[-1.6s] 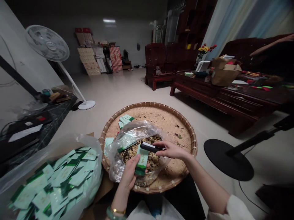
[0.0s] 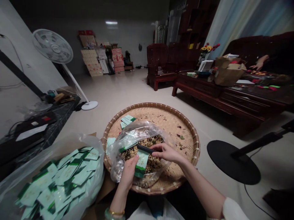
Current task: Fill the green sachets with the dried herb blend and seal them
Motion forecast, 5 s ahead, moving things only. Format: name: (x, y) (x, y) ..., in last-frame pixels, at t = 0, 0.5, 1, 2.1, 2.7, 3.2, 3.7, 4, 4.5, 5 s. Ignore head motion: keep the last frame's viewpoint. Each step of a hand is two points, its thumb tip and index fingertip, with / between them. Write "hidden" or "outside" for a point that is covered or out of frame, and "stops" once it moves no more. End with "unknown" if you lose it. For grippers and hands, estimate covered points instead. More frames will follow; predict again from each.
green sachet: hidden hidden hidden hidden hidden hidden (132, 144) (134, 151) (139, 164) (140, 168)
black handheld heat sealer: (149, 150) (150, 149) (155, 142) (158, 146) stops
left hand: (140, 155)/(144, 159) (140, 155)/(144, 158) (138, 156)/(143, 159) (131, 147)/(132, 144) unknown
right hand: (151, 156)/(148, 152) (151, 155)/(149, 150) (158, 147)/(156, 139) (145, 158)/(144, 161) (147, 161)/(145, 163) (146, 162)/(144, 163) (140, 128)/(136, 132) (142, 147)/(138, 137) (146, 157)/(142, 146) (147, 159)/(143, 152)

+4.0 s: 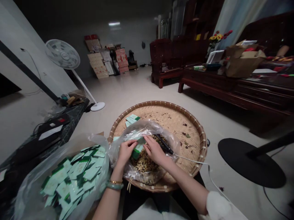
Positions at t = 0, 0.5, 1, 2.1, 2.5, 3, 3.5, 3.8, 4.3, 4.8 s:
green sachet: (137, 149) (142, 162) (142, 165) (144, 168) (144, 168) (149, 160) (149, 164) (150, 162) (130, 159) (121, 156)
left hand: (138, 143)/(137, 141) (143, 154)/(143, 155) (143, 157)/(144, 157) (144, 160)/(144, 159) (144, 160)/(145, 159) (142, 158)/(144, 156) (141, 163)/(145, 156) (144, 170)/(148, 155) (133, 162)/(131, 157) (124, 158)/(124, 156)
right hand: (145, 145)/(141, 135) (149, 156)/(145, 145) (149, 157)/(145, 150) (151, 156)/(148, 155) (149, 158)/(148, 157) (148, 162)/(146, 161) (151, 161)/(149, 168) (147, 159)/(146, 166) (145, 147)/(142, 149) (145, 159)/(143, 155)

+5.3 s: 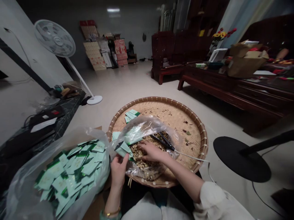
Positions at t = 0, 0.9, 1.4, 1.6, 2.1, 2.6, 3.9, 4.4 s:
green sachet: (124, 150) (125, 152) (126, 151) (126, 151) (125, 152) hidden (143, 153) (146, 151)
right hand: (142, 160)/(136, 146) (147, 152)/(143, 144) (145, 152)/(144, 138) (142, 156)/(137, 151) (140, 168)/(135, 158) (145, 160)/(144, 142) (156, 139)/(155, 138) (154, 151)/(149, 144)

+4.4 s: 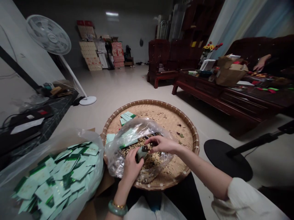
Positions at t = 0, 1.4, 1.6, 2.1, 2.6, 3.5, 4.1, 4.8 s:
green sachet: (142, 153) (142, 153) (140, 154) (139, 152) (142, 150) (143, 154) (142, 159) (144, 159)
left hand: (140, 158)/(141, 148) (140, 158)/(140, 148) (140, 157)/(140, 148) (139, 154)/(139, 145) (141, 158)/(138, 147) (141, 161)/(141, 155) (146, 162)/(144, 157) (151, 168)/(147, 157)
right hand: (150, 152)/(145, 146) (149, 150)/(144, 147) (146, 150)/(139, 147) (143, 147)/(140, 146) (147, 147)/(146, 150) (148, 157)/(147, 154) (148, 154)/(148, 156) (146, 150)/(148, 153)

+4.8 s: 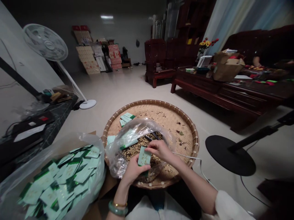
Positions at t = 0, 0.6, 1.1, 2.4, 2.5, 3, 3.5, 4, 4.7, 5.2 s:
green sachet: (144, 159) (145, 159) (144, 157) (143, 156) (143, 158) (141, 158) (143, 162) (141, 160) (144, 165) (145, 167)
black handheld heat sealer: (154, 137) (154, 137) (154, 137) (155, 138) (154, 139) (155, 143) (150, 149) (152, 146) (151, 152) (151, 152)
left hand: (151, 167)/(148, 156) (150, 166)/(148, 161) (150, 164)/(147, 158) (145, 153)/(146, 153) (145, 153)/(147, 153) (142, 153)/(146, 155) (143, 154)/(147, 158) (141, 154)/(146, 157) (145, 151)/(146, 150) (147, 156)/(147, 162)
right hand: (146, 149)/(148, 152) (150, 157)/(155, 156) (142, 149)/(143, 150) (156, 144)/(155, 135) (157, 145)/(155, 135) (158, 146)/(156, 143) (154, 151)/(152, 152) (156, 149)/(156, 153) (152, 155)/(151, 156) (150, 153)/(151, 158)

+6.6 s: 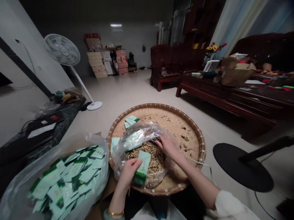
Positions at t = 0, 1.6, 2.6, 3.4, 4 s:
green sachet: hidden hidden (136, 147) (145, 156) (147, 166)

